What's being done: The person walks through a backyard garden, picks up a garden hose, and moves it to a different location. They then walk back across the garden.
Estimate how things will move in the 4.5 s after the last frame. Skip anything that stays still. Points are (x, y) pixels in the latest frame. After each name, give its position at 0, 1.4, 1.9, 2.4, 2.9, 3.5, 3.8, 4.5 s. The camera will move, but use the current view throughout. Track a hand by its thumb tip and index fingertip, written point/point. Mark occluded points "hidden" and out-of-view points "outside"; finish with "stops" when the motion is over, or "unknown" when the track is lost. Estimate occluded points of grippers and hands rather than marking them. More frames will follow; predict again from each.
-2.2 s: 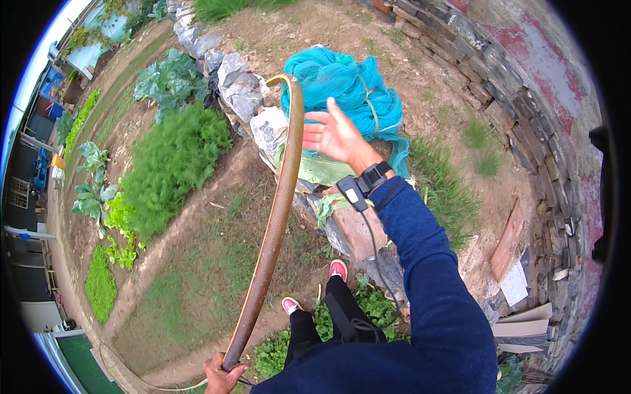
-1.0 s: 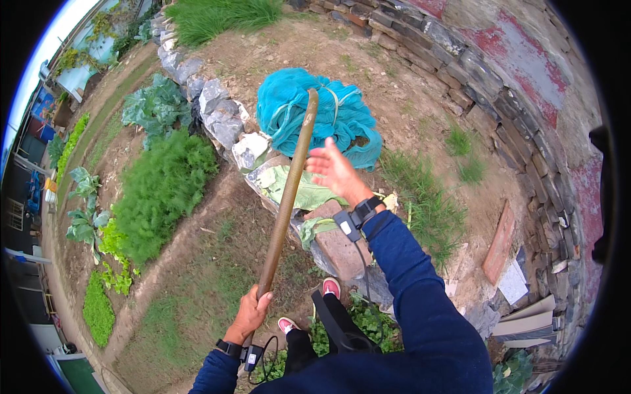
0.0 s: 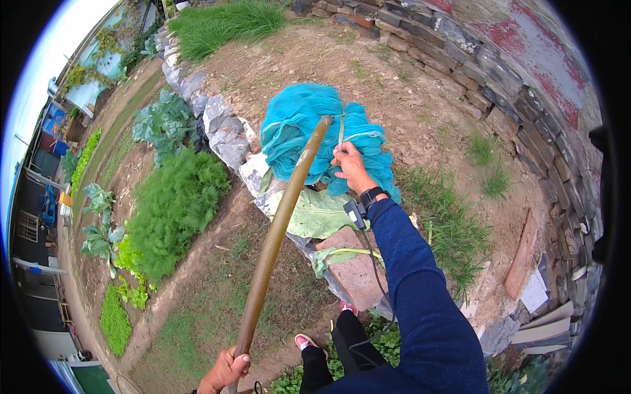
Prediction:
brown garden hose: (274, 236) (333, 219) (325, 226) (317, 228) (329, 208) (311, 218) (318, 225) (318, 265)
reddish brick: (353, 266) (353, 266) (353, 266) (353, 266) (353, 266) (353, 266) (359, 265) (318, 215)
left hand: (247, 357)/(245, 366) (308, 315)/(299, 315) (303, 298)/(295, 299) (303, 287)/(294, 289) (309, 288)/(300, 285) (296, 305)/(287, 303) (304, 314)/(296, 312) (315, 313)/(305, 311)
right hand: (336, 150)/(337, 151) (335, 142)/(352, 139) (386, 217)/(383, 215) (413, 269)/(410, 266) (361, 293)/(374, 259) (354, 290)/(362, 254) (364, 281)/(372, 246) (337, 249)/(332, 212)

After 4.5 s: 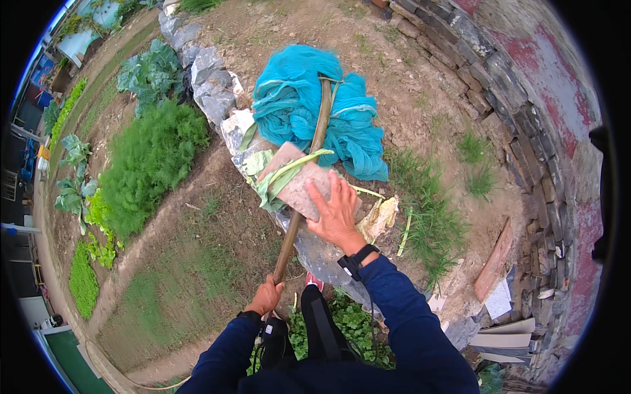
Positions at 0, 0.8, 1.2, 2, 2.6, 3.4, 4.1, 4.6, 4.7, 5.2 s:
brown garden hose: (291, 234) (288, 235) (285, 235) (319, 133) (322, 131) (326, 129) (309, 134) (317, 143) (317, 143) (319, 135)
bundle of turquoise netting: (315, 108) (315, 108) (315, 108) (320, 106) (322, 105) (325, 106) (322, 103) (327, 98) stops
reddish brick: (300, 181) (300, 175) (300, 176) (318, 180) stops
left hand: (282, 285)/(272, 282) (283, 279)/(271, 276) (240, 214)/(239, 216) (289, 84)/(286, 71) (301, 84)/(295, 61) (313, 83)/(298, 61) (288, 42)/(284, 42) (287, 125)/(287, 127) (286, 134)/(289, 135) (287, 85)/(283, 76)
right hand: (314, 220)/(315, 180) (299, 211)/(312, 167) (309, 202)/(320, 167) (313, 136)/(335, 109) (313, 139)/(335, 111) (319, 132)/(338, 106) (304, 134)/(321, 109) (317, 128)/(329, 116) (317, 128)/(326, 117) (315, 133)/(330, 109)

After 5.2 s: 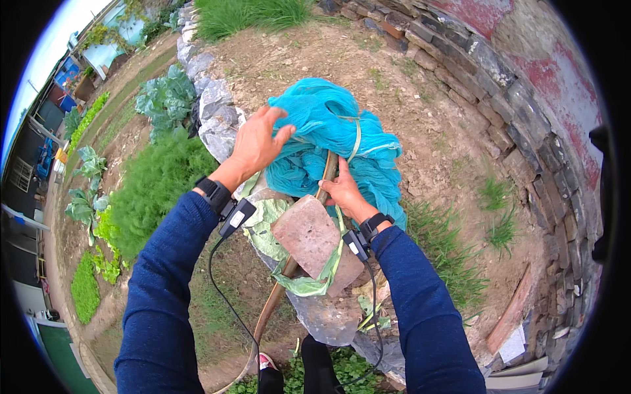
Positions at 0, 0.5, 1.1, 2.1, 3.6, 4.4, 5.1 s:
brown garden hose: (324, 187) (325, 186) (325, 186) (323, 190) (292, 267) (191, 389) (191, 389)
bundle of turquoise netting: (333, 143) (337, 145) (338, 144) (333, 154) (318, 152) stops
left hand: (287, 130)/(284, 119) (320, 114)/(319, 93) (325, 116)/(325, 113) (333, 120)/(320, 113) (296, 313)/(284, 286) outside outside
right hand: (321, 183)/(340, 156) (320, 189)/(340, 159) (319, 191)/(332, 171) (320, 192)/(331, 171) (345, 253)/(355, 218) (328, 328)/(331, 326) (304, 359)/(304, 358)

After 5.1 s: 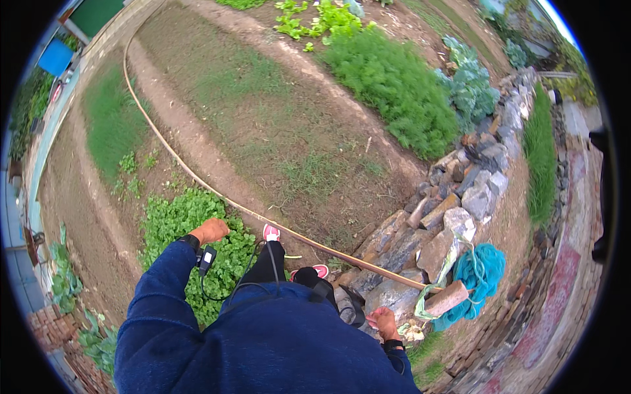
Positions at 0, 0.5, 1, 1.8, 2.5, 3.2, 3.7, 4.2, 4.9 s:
brown garden hose: (256, 216) (256, 216) (256, 216) (256, 216) (256, 216) (256, 216) (256, 216) (256, 216) (141, 109)
left hand: (227, 233)/(223, 237) (230, 277)/(230, 280) (214, 315)/(219, 317) (191, 307)/(195, 311) (132, 224)/(135, 228) (112, 140)/(114, 143) (108, 129)/(110, 129) (129, 111)/(132, 113) (150, 118)/(148, 124)
right hand: (371, 313)/(374, 313) (379, 287)/(378, 287) (368, 253)/(369, 252) (313, 189)/(313, 188) (224, 100)/(224, 100) (169, 54)/(169, 55) (147, 55)/(148, 58) (139, 69)/(141, 69) (139, 98)/(138, 102)

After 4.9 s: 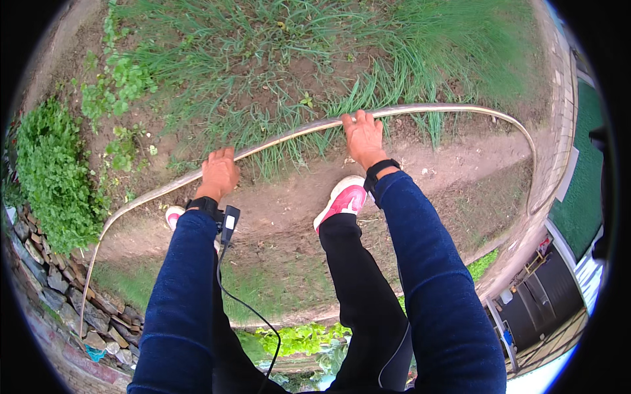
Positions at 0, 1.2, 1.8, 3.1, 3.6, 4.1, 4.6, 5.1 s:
brown garden hose: (301, 131) (336, 177) (303, 163) stops
left hand: (234, 168)/(229, 147) (270, 139)/(268, 111) (329, 149)/(332, 140) (316, 156)/(322, 152) (267, 105)/(276, 95) (284, 218)/(293, 213) (273, 225)/(283, 221) (179, 247)/(181, 248)
right hand: (352, 132)/(348, 116) (364, 169)/(366, 156) (438, 116)/(454, 105) (448, 100)/(432, 91) (331, 120)/(321, 115) (311, 108)/(314, 94) (325, 110)/(330, 107) (422, 221)/(423, 215)

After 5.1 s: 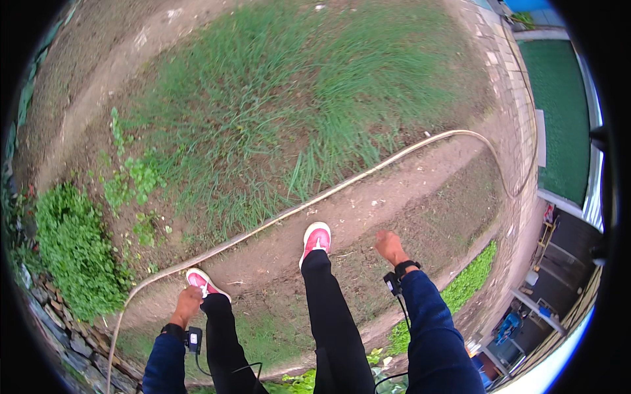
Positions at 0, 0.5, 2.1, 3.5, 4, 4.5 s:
left hand: (200, 292)/(202, 294) (184, 365)/(187, 362) (534, 90)/(529, 91) (559, 123)/(558, 123) (559, 162)/(558, 162) (551, 191)/(550, 191)
right hand: (378, 241)/(378, 236) (419, 324)/(417, 321) (516, 287)/(515, 288) (551, 207)/(552, 206) (546, 225)/(546, 224) (548, 231)/(548, 231)

